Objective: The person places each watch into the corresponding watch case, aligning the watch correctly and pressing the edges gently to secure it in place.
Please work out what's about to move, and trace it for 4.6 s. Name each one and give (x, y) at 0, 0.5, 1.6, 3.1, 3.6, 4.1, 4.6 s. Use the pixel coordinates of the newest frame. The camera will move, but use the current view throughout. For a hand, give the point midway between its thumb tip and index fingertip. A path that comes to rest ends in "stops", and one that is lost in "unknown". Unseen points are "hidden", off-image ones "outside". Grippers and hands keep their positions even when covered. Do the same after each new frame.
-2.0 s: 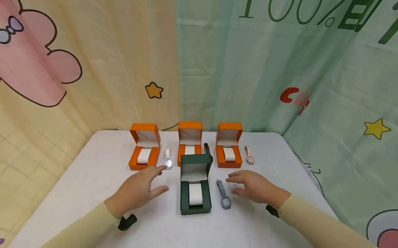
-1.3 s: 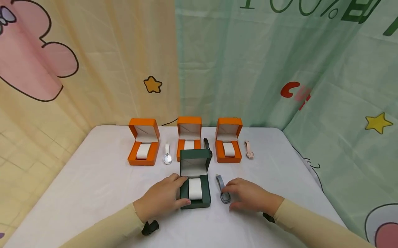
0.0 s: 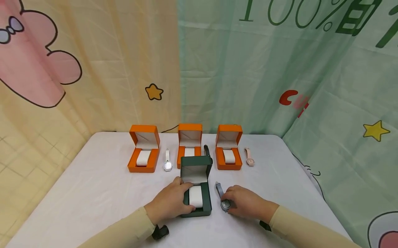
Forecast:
blue square watch: (225, 204) (224, 205) (224, 201) (218, 176) (213, 171) (211, 168) (211, 168)
white watch cushion: (196, 196) (195, 197) (195, 196) (201, 170) (200, 167) stops
left hand: (193, 200) (192, 200) (193, 199) (198, 171) (197, 168) stops
right hand: (225, 210) (223, 211) (222, 207) (215, 180) (210, 175) (209, 172) (209, 171)

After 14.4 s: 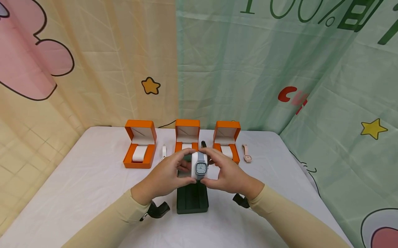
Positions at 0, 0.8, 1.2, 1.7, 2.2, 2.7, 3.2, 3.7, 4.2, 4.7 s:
blue square watch: (201, 168) (201, 169) (200, 169) (200, 169) (197, 172) (196, 177) (196, 181) (195, 183) (195, 186) (194, 188)
white watch cushion: (199, 166) (199, 167) (199, 167) (198, 167) (195, 170) (195, 175) (195, 180) (194, 183) (194, 186) (193, 188)
left hand: (195, 166) (194, 167) (194, 167) (194, 168) (191, 171) (190, 176) (190, 181) (190, 184) (189, 187) (189, 190)
right hand: (197, 166) (197, 166) (196, 165) (196, 165) (196, 170) (197, 176) (197, 181) (197, 183) (196, 186) (195, 189)

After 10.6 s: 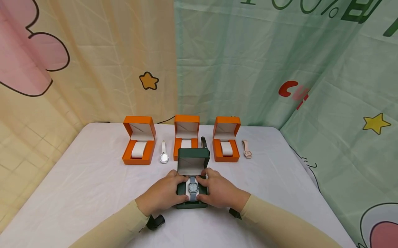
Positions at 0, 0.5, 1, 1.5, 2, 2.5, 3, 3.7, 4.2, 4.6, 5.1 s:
left hand: (187, 191) (187, 191) (187, 191) (187, 191) (187, 188) (186, 185) (176, 147) (182, 149) stops
right hand: (195, 189) (195, 189) (195, 189) (195, 189) (194, 187) (195, 185) (207, 143) (202, 146) stops

